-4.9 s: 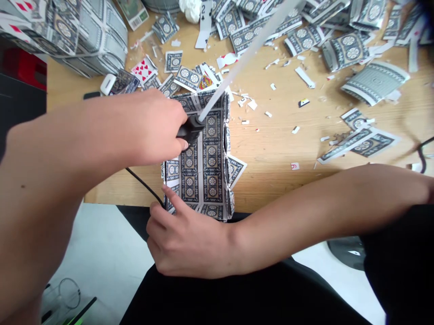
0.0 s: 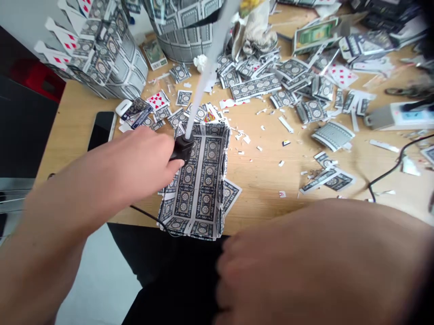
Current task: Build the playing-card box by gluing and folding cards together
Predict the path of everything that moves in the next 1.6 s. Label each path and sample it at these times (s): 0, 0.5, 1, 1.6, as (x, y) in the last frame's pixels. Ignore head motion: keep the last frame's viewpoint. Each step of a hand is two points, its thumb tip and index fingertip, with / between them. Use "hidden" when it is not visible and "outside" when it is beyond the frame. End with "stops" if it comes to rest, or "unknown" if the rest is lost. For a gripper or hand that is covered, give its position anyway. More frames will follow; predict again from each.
black hot glue gun: (180, 149) (176, 146) (201, 151) (208, 154)
left hand: (177, 158)/(161, 162) (182, 151)/(172, 155) (195, 149)/(194, 145) (192, 143)/(195, 150)

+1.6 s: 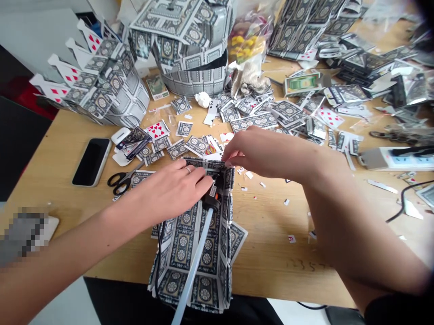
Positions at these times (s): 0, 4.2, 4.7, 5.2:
black hot glue gun: (211, 194) (211, 196) (197, 191) (202, 192)
left hand: (194, 182)/(197, 188) (193, 178)/(200, 181) (176, 176)/(184, 183) (178, 176)/(185, 184)

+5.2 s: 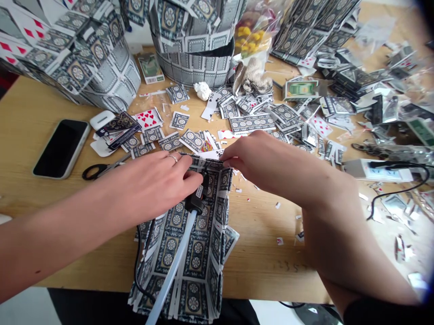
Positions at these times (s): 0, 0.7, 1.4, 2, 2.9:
left hand: (171, 174)/(179, 183) (173, 177)/(181, 183) (163, 176)/(175, 185) (166, 178)/(176, 186) (167, 182)/(176, 189)
right hand: (230, 160)/(237, 174) (230, 160)/(233, 172) (235, 158)/(231, 168) (238, 159)/(228, 165) (243, 158)/(226, 165)

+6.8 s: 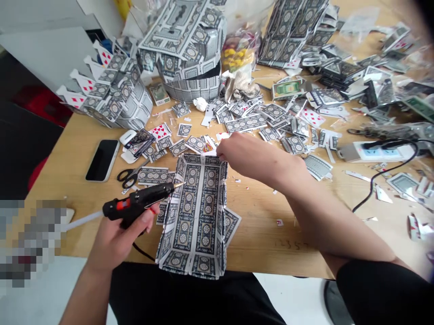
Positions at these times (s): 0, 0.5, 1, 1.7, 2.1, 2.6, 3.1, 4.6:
black hot glue gun: (138, 206) (143, 232) (138, 232) (136, 231) (136, 228) (114, 238) outside (38, 311)
open rectangular playing-card box: (195, 215) (210, 210) (203, 214) (210, 208) stops
left hand: (150, 211)/(156, 209) (144, 237)/(157, 238) (141, 239)/(155, 240) (141, 232)/(156, 238) (137, 230)/(154, 234) (107, 245)/(132, 249) outside outside
right hand: (233, 152)/(223, 162) (220, 151)/(216, 157) (216, 188)/(213, 188) (210, 215)/(213, 223) (211, 230)/(213, 236) (179, 268)/(189, 265) outside outside

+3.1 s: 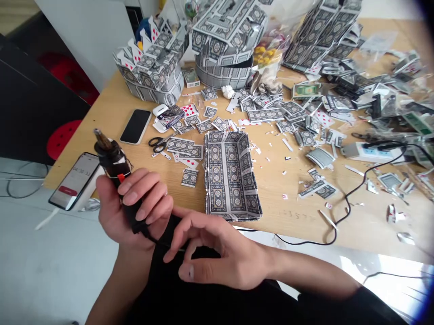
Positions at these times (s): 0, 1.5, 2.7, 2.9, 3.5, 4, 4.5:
black hot glue gun: (119, 173) (152, 181) (148, 170) (151, 165) (178, 148) (199, 130) (201, 132)
left hand: (81, 182)/(119, 194) (136, 187)/(159, 208) (144, 175)/(164, 191) (145, 170)/(162, 189) (181, 146)/(189, 158) (204, 128)/(204, 140) (204, 128)/(204, 143)
right hand: (180, 294)/(180, 257) (184, 220)/(177, 219) outside/(190, 320) (197, 311)/(195, 297) (200, 291)/(202, 282) (218, 292)/(221, 291) (220, 293)/(224, 292)

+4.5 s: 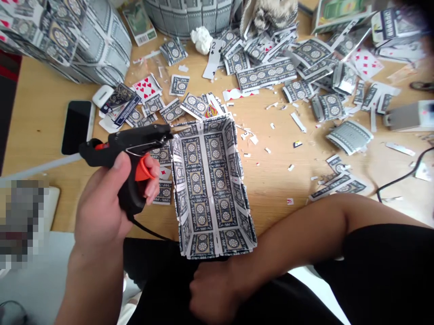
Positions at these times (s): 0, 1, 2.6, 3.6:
black hot glue gun: (129, 153) (91, 168) (94, 203) (89, 207)
left hand: (126, 150)/(148, 164) (91, 172)/(109, 185) (87, 211)/(129, 204) (75, 219)/(129, 213)
right hand: (209, 318)/(214, 315) (209, 318)/(211, 306) outside unknown

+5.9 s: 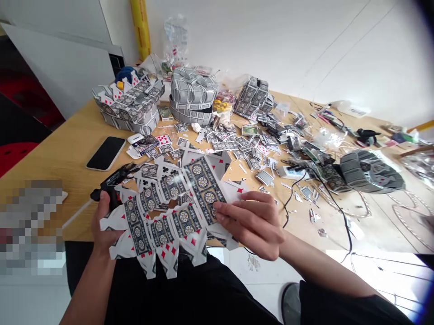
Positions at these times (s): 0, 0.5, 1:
flat playing-card lid with tabbed edges: (175, 209) (191, 217) (186, 141)
right hand: (220, 217)/(221, 227) (240, 211)/(228, 212) (237, 179)/(248, 181)

